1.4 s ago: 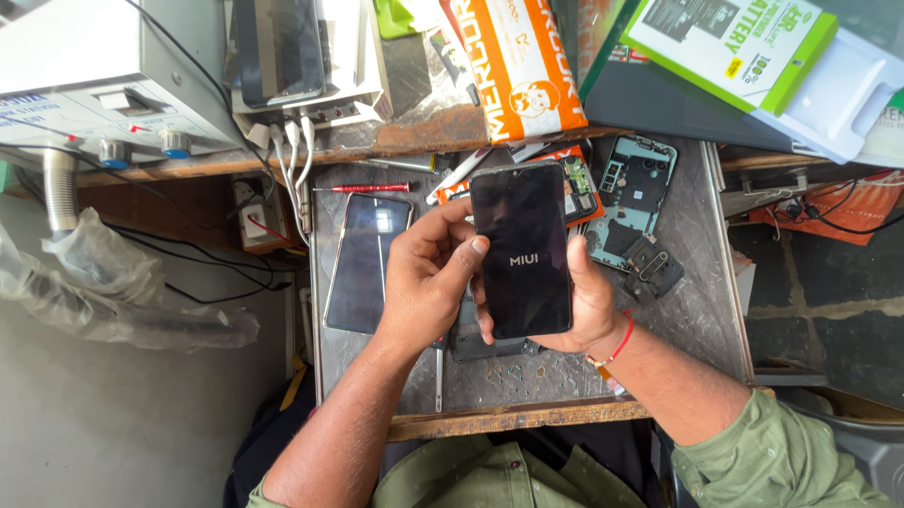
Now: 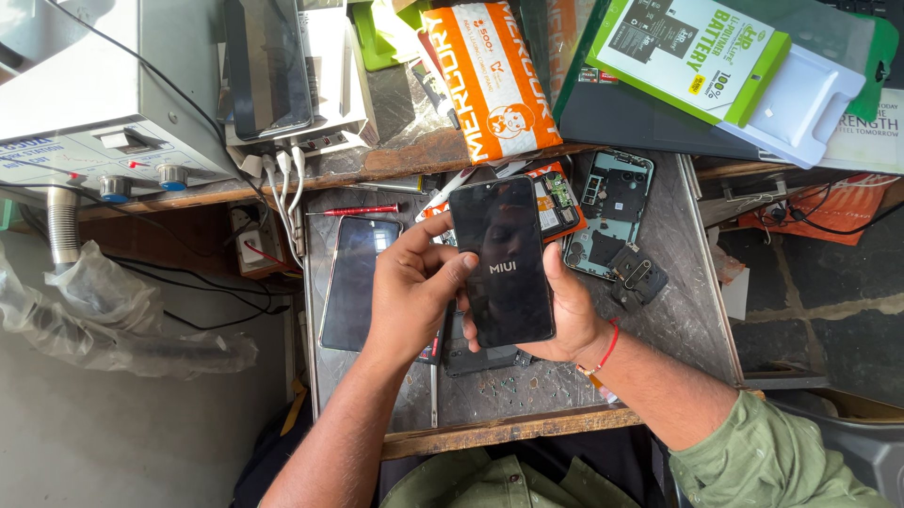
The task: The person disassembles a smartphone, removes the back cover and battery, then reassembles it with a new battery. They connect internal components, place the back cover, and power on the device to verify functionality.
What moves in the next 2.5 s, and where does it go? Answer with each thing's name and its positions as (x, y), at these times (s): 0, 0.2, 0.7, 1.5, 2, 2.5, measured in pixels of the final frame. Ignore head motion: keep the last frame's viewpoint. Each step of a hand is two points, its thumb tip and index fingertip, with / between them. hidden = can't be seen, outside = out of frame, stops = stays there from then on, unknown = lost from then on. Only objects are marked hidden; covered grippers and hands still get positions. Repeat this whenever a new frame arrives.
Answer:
black smartphone with MIUI screen: (501, 262) (498, 262) (486, 253) (483, 251) (502, 265) (506, 268)
left hand: (472, 257)/(466, 216) (469, 255)/(464, 220) (453, 243)/(447, 210) (444, 240)/(438, 206) (470, 258)/(465, 222) (474, 259)/(468, 221)

